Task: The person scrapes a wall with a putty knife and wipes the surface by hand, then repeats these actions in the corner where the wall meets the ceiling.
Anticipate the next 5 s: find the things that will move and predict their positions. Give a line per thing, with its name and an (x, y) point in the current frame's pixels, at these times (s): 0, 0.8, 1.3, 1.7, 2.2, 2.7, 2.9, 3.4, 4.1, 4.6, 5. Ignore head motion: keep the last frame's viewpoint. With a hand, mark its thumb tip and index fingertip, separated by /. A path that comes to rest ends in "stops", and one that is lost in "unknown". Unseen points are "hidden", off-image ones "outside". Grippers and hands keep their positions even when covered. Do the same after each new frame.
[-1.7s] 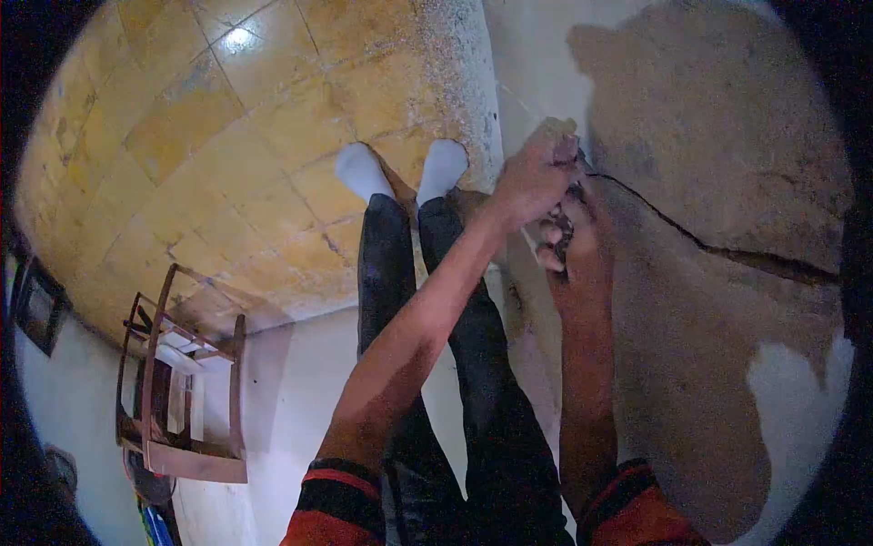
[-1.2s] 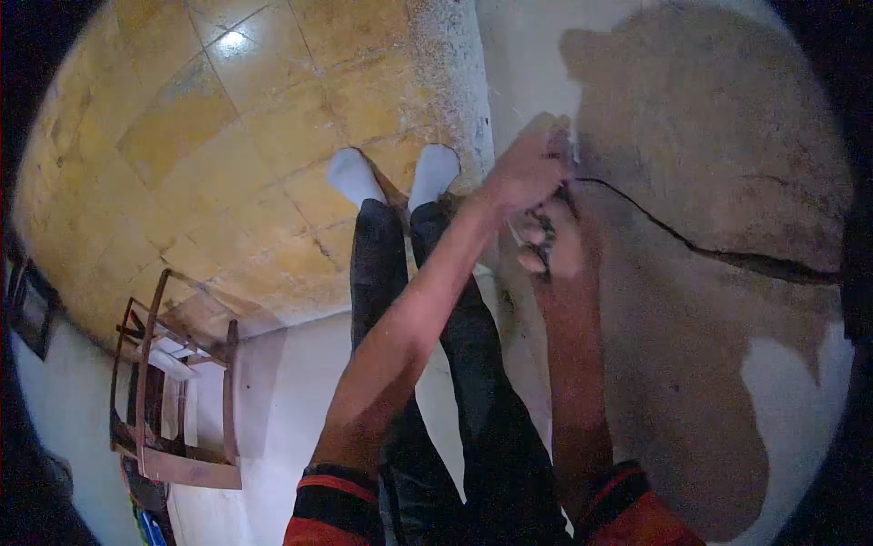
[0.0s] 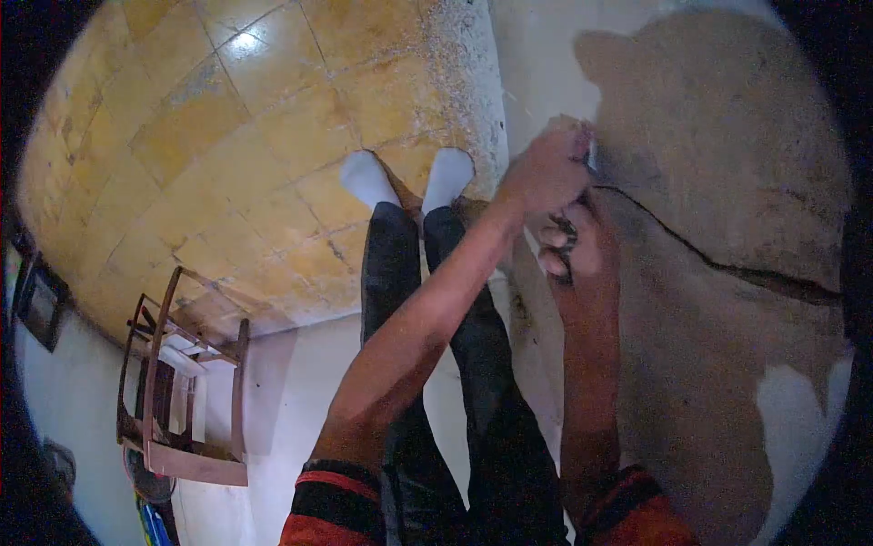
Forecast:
putty knife with dark handle: (566, 225) (541, 206) (522, 211) (566, 234) (549, 228) (544, 199) (529, 213) (549, 217) (540, 204) (522, 198) (506, 239)
folded reddish-brown sandpaper: (581, 143) (559, 133) (511, 149) (565, 162) (563, 155) (551, 140) (524, 168) (557, 146) (559, 138) (528, 150) (557, 114)
left hand: (575, 152)/(579, 139) (562, 152)/(560, 141) (520, 172)/(512, 168) (579, 177)/(577, 178) (572, 179)/(567, 162) (565, 171)/(566, 165) (540, 183)/(540, 173) (568, 173)/(563, 154) (557, 149)/(554, 132) (536, 161)/(525, 154) (570, 99)/(559, 103)
right hand: (558, 183)/(553, 170) (547, 179)/(543, 176) (508, 206)/(507, 201) (562, 209)/(563, 192) (545, 196)/(548, 187) (541, 172)/(534, 167) (517, 211)/(518, 209) (543, 190)/(544, 175) (538, 182)/(537, 174) (516, 203)/(510, 202) (483, 302)/(491, 278)

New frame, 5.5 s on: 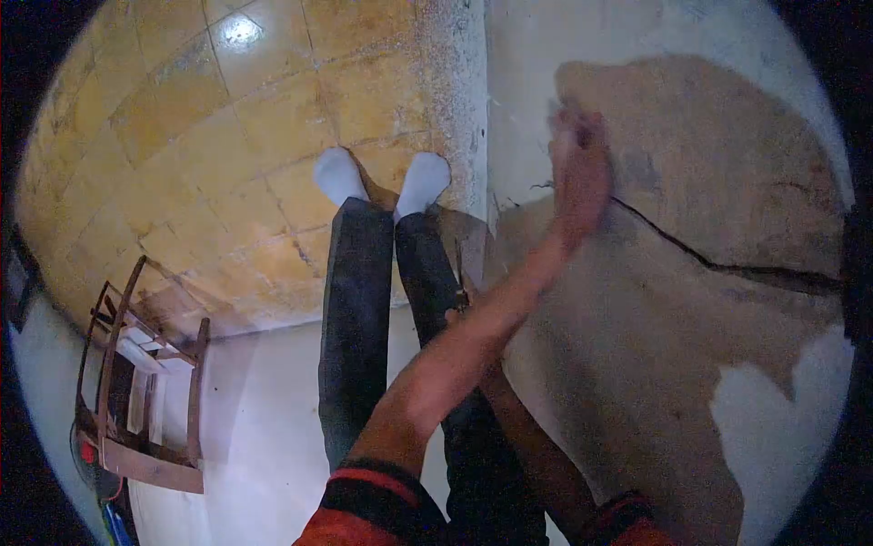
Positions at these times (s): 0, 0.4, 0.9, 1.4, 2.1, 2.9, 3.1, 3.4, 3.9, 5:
putty knife with dark handle: (461, 292) (462, 259) (462, 277) (469, 279) (469, 233) (453, 256) (456, 249) (453, 253) (450, 294) (664, 525)
folded reddish-brown sandpaper: (582, 134) (520, 156) (569, 149) (593, 152) (594, 139) (594, 124) (614, 109) (662, 113) hidden (101, 68)
left hand: (594, 118)/(570, 103) (531, 137)/(521, 140) (564, 136)/(564, 133) (597, 129)/(578, 98) (539, 93)/(539, 102) (586, 130)/(570, 105) (607, 118)/(586, 87) (644, 120)/(621, 75) (580, 296)/(606, 228) outside/(171, 540)
right hand: (452, 313)/(466, 284) (452, 311)/(467, 282) (451, 308)/(469, 276) (455, 297)/(475, 264) (458, 301)/(477, 267) (439, 270)/(457, 235) (444, 267)/(458, 228) (440, 271)/(455, 231) (442, 301)/(453, 259) (640, 542)/(650, 514)

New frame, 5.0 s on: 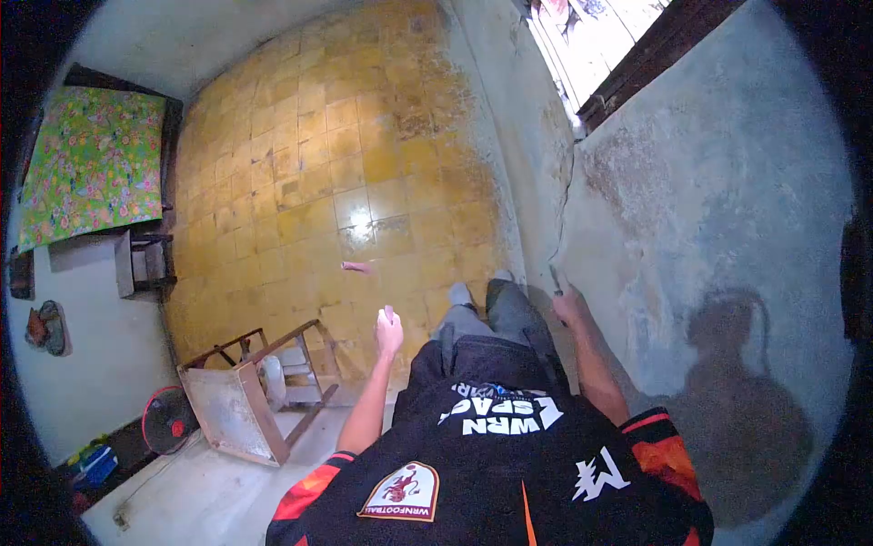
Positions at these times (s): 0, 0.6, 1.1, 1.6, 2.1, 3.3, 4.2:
putty knife with dark handle: (557, 284) (539, 255) (524, 233) (469, 239) (393, 206) (528, 225) hidden
folded reddish-brown sandpaper: (355, 266) (355, 266) (355, 266) (355, 266) (355, 266) (460, 173) (521, 165)
left hand: (394, 314)/(389, 313) (468, 270)/(462, 272) (484, 230)/(484, 234) (361, 254)/(363, 260) (353, 215)/(350, 214) (469, 211)/(467, 211) (535, 191)/(539, 181)
right hand: (557, 295)/(557, 292) (532, 254)/(538, 245) (517, 238)/(526, 231) (466, 243)/(472, 240) (390, 210)/(393, 207) (520, 225)/(528, 220) (521, 207)/(530, 203)

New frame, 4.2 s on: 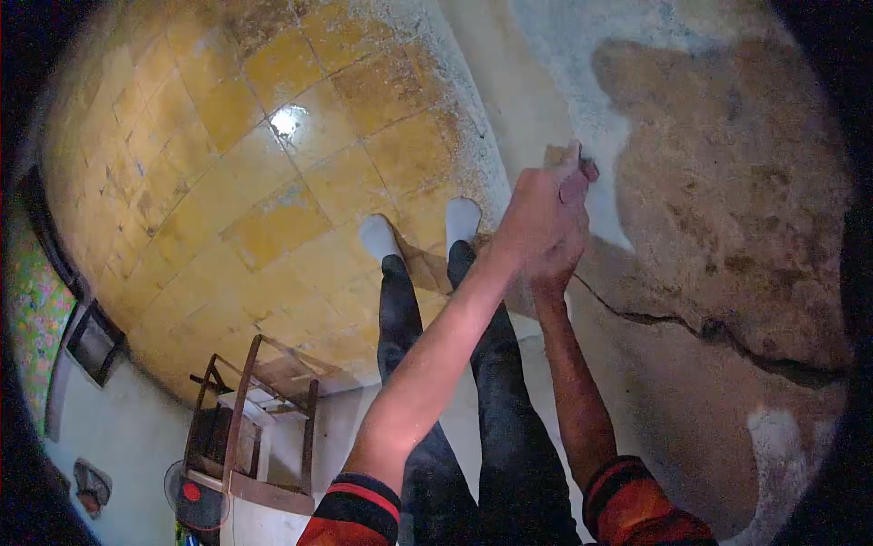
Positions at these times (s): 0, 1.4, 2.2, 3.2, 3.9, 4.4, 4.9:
folded reddish-brown sandpaper: (574, 184) (575, 173) (566, 150) (539, 165) (564, 165) (567, 160) (575, 160)
left hand: (575, 187)/(581, 148) (584, 178)/(578, 175) (573, 170)/(573, 156) (561, 172)/(551, 159) (573, 177)/(572, 171) (572, 171)/(577, 160) (577, 165)/(581, 151)

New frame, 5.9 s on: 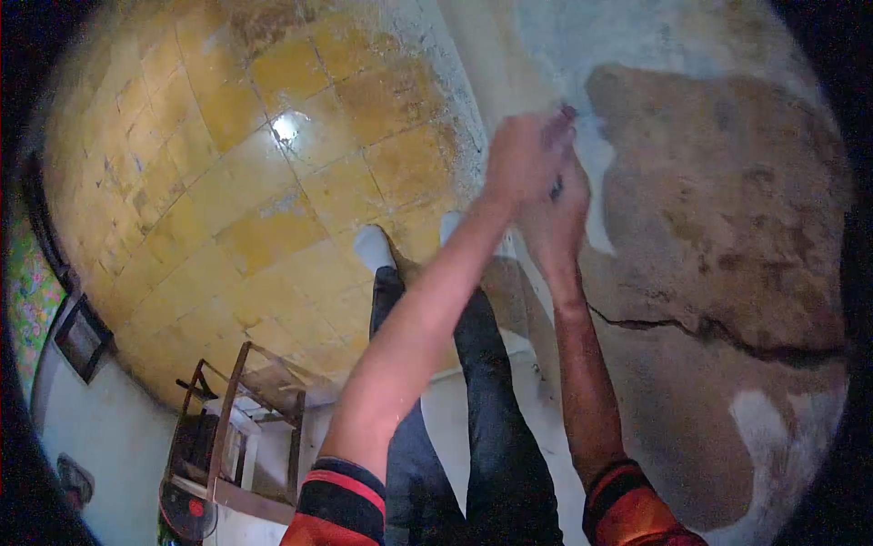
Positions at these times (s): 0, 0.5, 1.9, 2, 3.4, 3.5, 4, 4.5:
putty knife with dark handle: (557, 188) (437, 493) outside outside outside outside outside outside
folded reddish-brown sandpaper: (557, 127) (368, 449) outside outside outside outside outside outside
left hand: (575, 140)/(564, 130) (382, 447)/(387, 459) outside outside outside outside outside outside
right hand: (528, 175)/(542, 158) (411, 511)/(424, 488) outside outside outside outside outside outside

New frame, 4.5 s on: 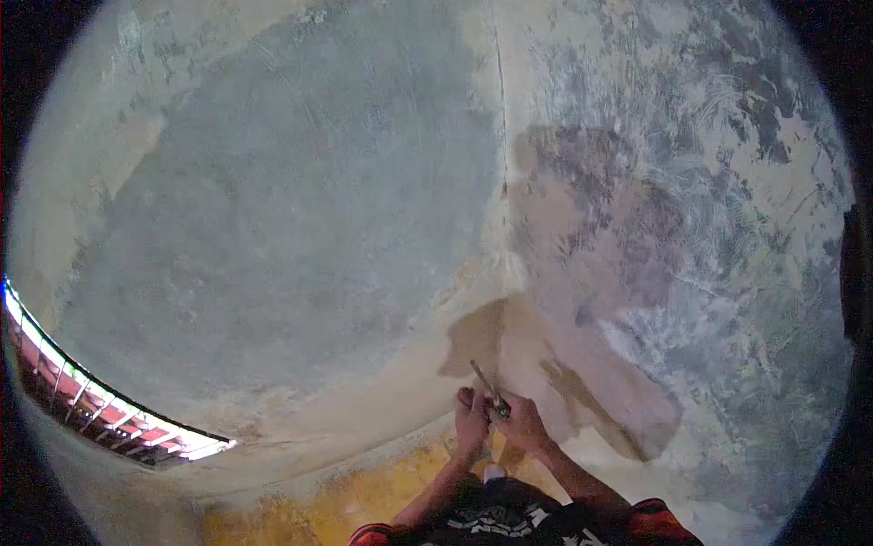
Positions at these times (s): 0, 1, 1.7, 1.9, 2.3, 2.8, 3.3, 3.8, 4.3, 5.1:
putty knife with dark handle: (495, 400) (554, 263) (546, 248) (538, 238) (533, 231) (539, 232) (552, 243) (545, 240) (544, 253) (583, 345)
folded reddish-brown sandpaper: (467, 397) (522, 248) (525, 212) (518, 202) (514, 199) (520, 203) (532, 220) (532, 209) (487, 217) (525, 71)
left hand: (481, 390)/(481, 390) (542, 252)/(542, 251) (543, 217)/(541, 223) (537, 213)/(533, 219) (526, 202)/(525, 206) (533, 207)/(530, 215) (548, 225)/(544, 214) (550, 211)/(542, 213) (508, 204)/(502, 202) (527, 72)/(501, 38)
right hand: (493, 410)/(497, 396) (559, 275)/(552, 263) (542, 239)/(531, 226) (536, 234)/(526, 222) (526, 217)/(516, 209) (530, 225)/(523, 208) (543, 248)/(538, 231) (537, 247)/(539, 225) (538, 271)/(549, 233) (574, 361)/(584, 331)

